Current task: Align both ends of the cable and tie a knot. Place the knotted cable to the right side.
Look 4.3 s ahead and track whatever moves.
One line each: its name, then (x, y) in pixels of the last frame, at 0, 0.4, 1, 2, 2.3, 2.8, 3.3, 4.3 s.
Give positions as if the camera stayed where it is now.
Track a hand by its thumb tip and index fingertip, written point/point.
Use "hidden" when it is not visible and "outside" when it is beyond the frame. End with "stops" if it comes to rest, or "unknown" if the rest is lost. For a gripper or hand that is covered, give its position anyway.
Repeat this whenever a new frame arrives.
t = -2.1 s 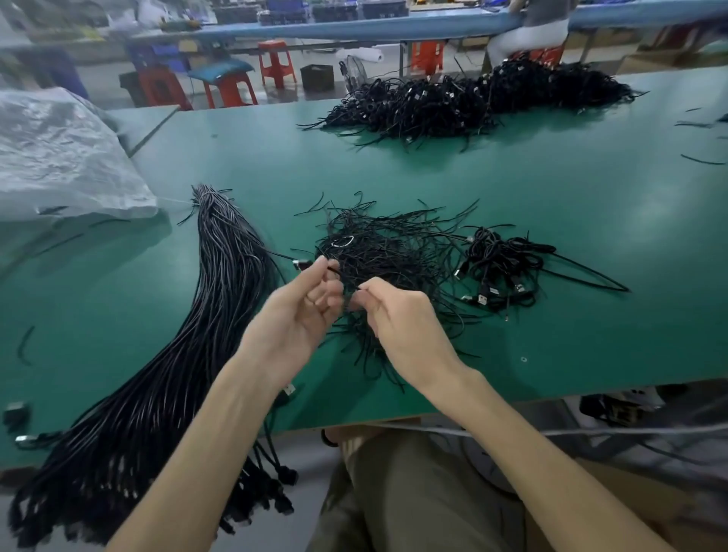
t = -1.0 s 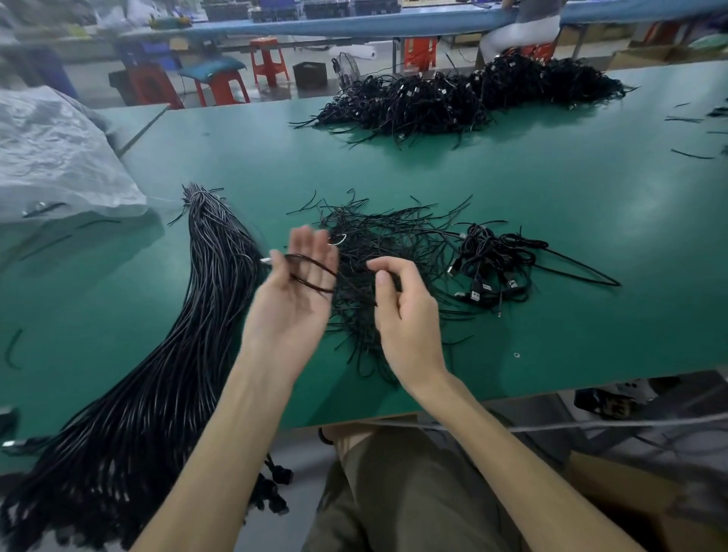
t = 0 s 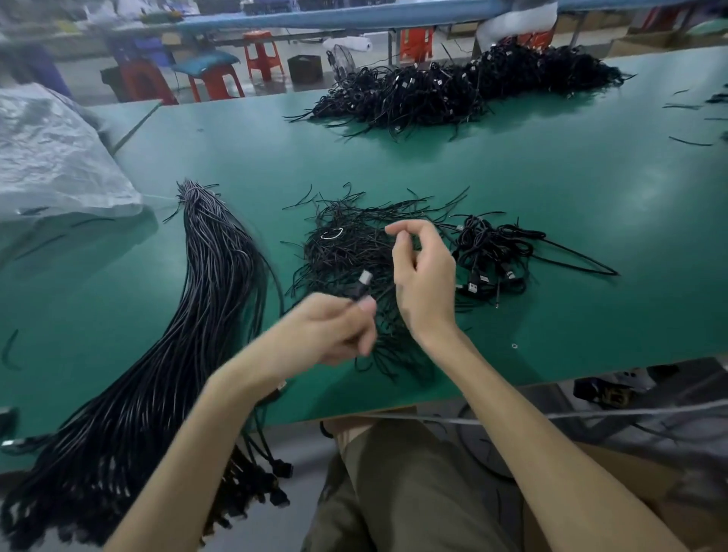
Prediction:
black USB cable: (362, 296) (340, 294) (327, 288) (336, 302) (336, 309) (345, 313) (357, 296) (318, 244)
left hand: (370, 299)/(360, 349) (324, 260)/(365, 257) (293, 250)/(296, 267) (343, 298)/(339, 314) (326, 291)/(314, 297) (349, 307)/(339, 338) (349, 286)/(336, 315) (313, 257)/(316, 276)
right hand: (405, 233)/(391, 232) (361, 263)/(355, 256) (308, 308)/(327, 268) (364, 307)/(351, 306) (364, 333)/(348, 317) (378, 329)/(359, 324) (374, 300)/(360, 282) (389, 270)/(397, 264)

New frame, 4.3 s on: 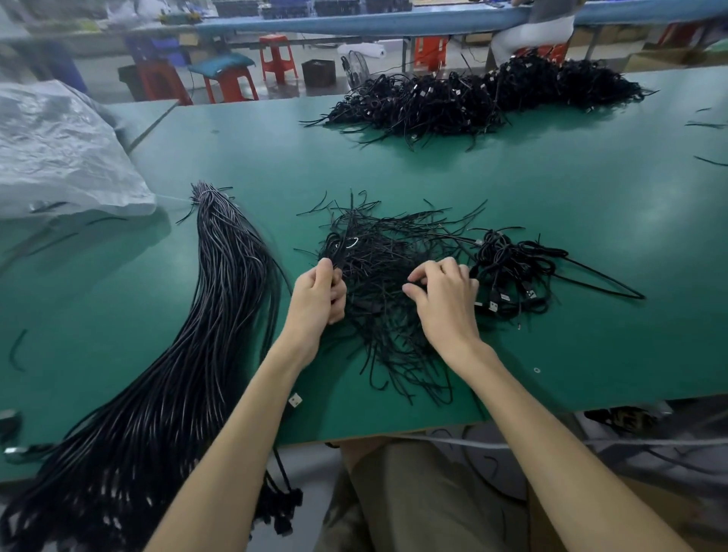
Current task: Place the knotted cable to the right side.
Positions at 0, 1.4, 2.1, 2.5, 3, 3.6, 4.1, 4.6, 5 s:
black USB cable: (336, 255) (353, 267) (355, 274) (350, 275) (345, 274) (363, 273) (369, 277) (366, 267) (367, 304)
black twist tie: (412, 282) (361, 273) (344, 287) (347, 287) (341, 286) (364, 270) hidden hidden hidden
left hand: (330, 268)/(332, 288) (341, 264)/(357, 293) (336, 276)/(326, 303) (332, 280)/(329, 304) (329, 278)/(315, 298) (333, 270)/(350, 260) (362, 275)/(368, 241) (359, 256)/(342, 286) (347, 294)/(372, 259)
right hand: (406, 284)/(414, 277) (348, 273)/(374, 268) (338, 297)/(337, 263) (340, 295)/(352, 289) (343, 291)/(353, 300) (371, 269)/(376, 274) (362, 283)/(374, 292) (367, 295)/(378, 299) (384, 292)/(391, 301)

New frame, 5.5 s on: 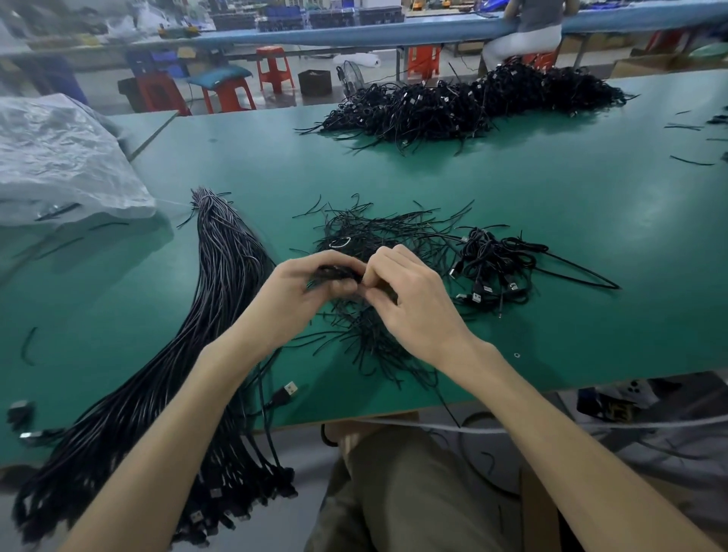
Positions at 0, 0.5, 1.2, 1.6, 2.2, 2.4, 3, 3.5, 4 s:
black USB cable: (344, 275) (343, 303) (423, 274) (478, 246) stops
black USB cable: hidden hidden hidden hidden (291, 309) (319, 281) (338, 299) (363, 262) (346, 299)
left hand: (351, 287)/(360, 277) (354, 275)/(338, 313) (343, 278)/(350, 292) (303, 316)/(274, 319) (296, 313)/(277, 322) (325, 281)/(316, 306) (336, 286)/(340, 310) (285, 262)/(307, 252) (270, 253)/(286, 263)
right hand: (369, 288)/(377, 289) (381, 290)/(372, 295) (403, 286)/(406, 273) (468, 264)/(492, 247) (438, 275)/(443, 245) (375, 297)/(372, 261) (350, 296)/(352, 292) (414, 266)/(407, 284) (386, 312)/(384, 306)

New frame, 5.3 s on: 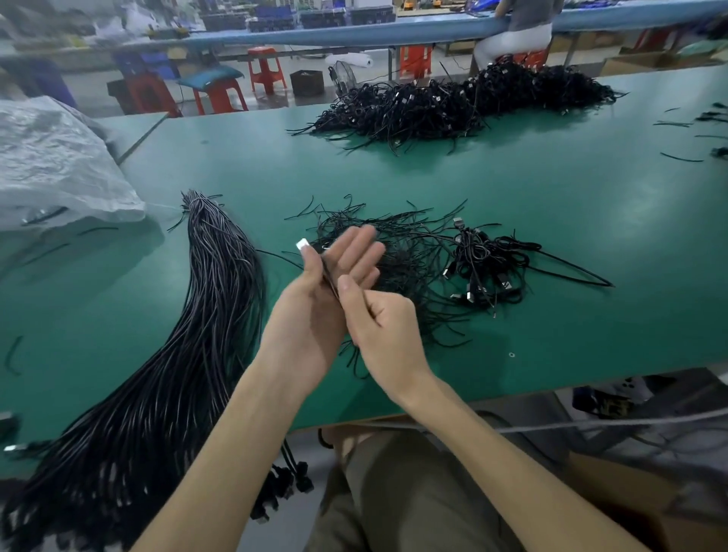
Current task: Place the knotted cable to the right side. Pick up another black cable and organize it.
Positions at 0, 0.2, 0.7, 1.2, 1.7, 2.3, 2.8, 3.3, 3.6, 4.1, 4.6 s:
black USB cable: (330, 279) (326, 304) (337, 285) (376, 293) (338, 272) (338, 283) (356, 316) (351, 335) (333, 279) (323, 274) (330, 277)
black twist tie: hidden hidden hidden hidden hidden hidden hidden hidden hidden (398, 279) (353, 265)
left hand: (312, 248)/(359, 238) (290, 230)/(282, 248) (313, 259)/(351, 257) (378, 294)/(392, 334) (315, 241)/(344, 219) (345, 278)/(368, 274) (345, 314)/(344, 323) (358, 328)/(346, 359) (330, 280)/(325, 307) (318, 277)/(321, 298) (323, 278)/(324, 304)
right hand: (344, 280)/(365, 339) (366, 276)/(391, 329) (380, 243)/(374, 299) (393, 220)/(392, 281) (366, 268)/(375, 275) (341, 313)/(347, 299) (356, 322)/(355, 306) (372, 332)/(361, 335) (372, 291)/(384, 245) (393, 275)/(394, 281) (363, 253)/(362, 258)

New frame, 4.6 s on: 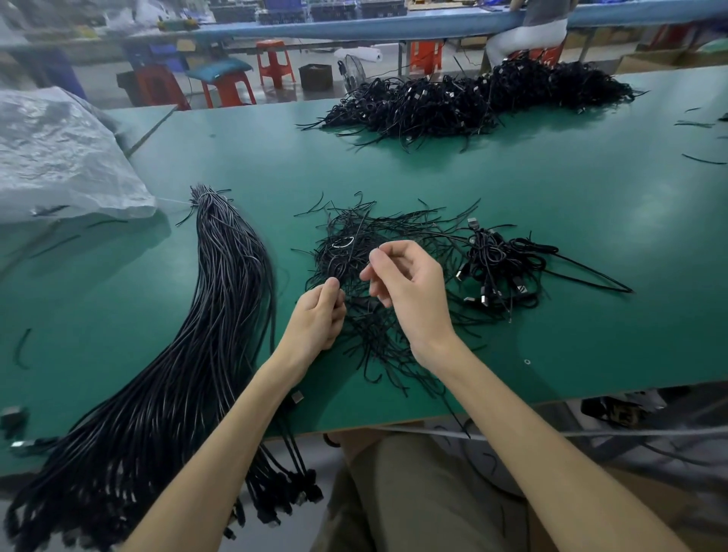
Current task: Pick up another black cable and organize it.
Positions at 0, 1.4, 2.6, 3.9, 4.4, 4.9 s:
black USB cable: (341, 278) (348, 287) (342, 294) (346, 287) (350, 275) (348, 273)
black twist tie: (366, 266) (348, 301) (340, 303) (347, 294) (348, 284) (357, 277)
left hand: (334, 278)/(335, 305) (342, 291)/(330, 315) (335, 291)/(330, 317) (339, 284)/(335, 316) (334, 267)/(332, 303) (319, 277)/(340, 265)
right hand: (377, 254)/(375, 259) (351, 307)/(350, 282) (338, 310)/(353, 299) (348, 290)/(356, 290) (351, 284)/(357, 295) (363, 274)/(370, 288)

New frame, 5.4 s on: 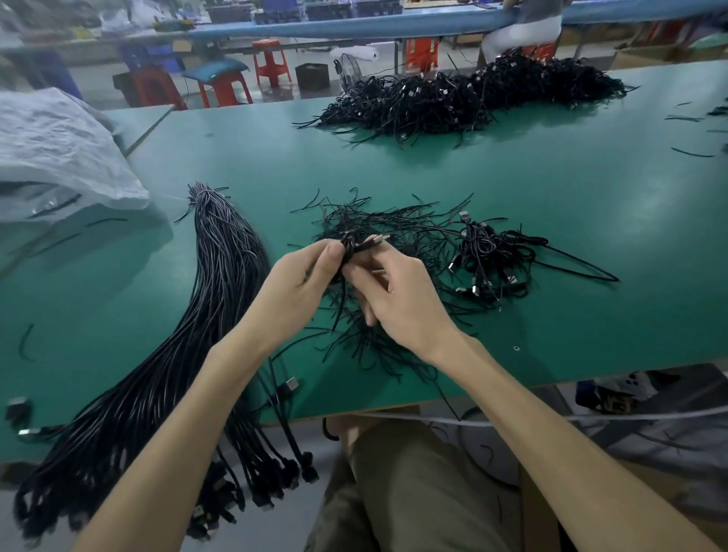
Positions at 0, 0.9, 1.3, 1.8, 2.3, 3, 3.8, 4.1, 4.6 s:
black USB cable: (351, 247) (349, 268) (352, 245) (347, 288) (343, 303) (479, 233) (455, 242) stops
black USB cable: hidden hidden hidden hidden hidden hidden (286, 310) (332, 284) (337, 227)
left hand: (339, 245)/(349, 271) (338, 253)/(345, 254) (354, 257)/(371, 241) (357, 260)/(341, 296) (368, 267)/(350, 301) (284, 298)/(252, 290) (293, 292)/(276, 307) (341, 263)/(342, 270) (285, 228)/(317, 224)
right hand: (350, 264)/(347, 268) (366, 270)/(375, 277) (364, 265)/(369, 263) (361, 281)/(374, 286) (361, 295)/(380, 283) (486, 235)/(485, 234) (433, 266)/(436, 228) (334, 287)/(335, 229) (397, 241)/(381, 251)

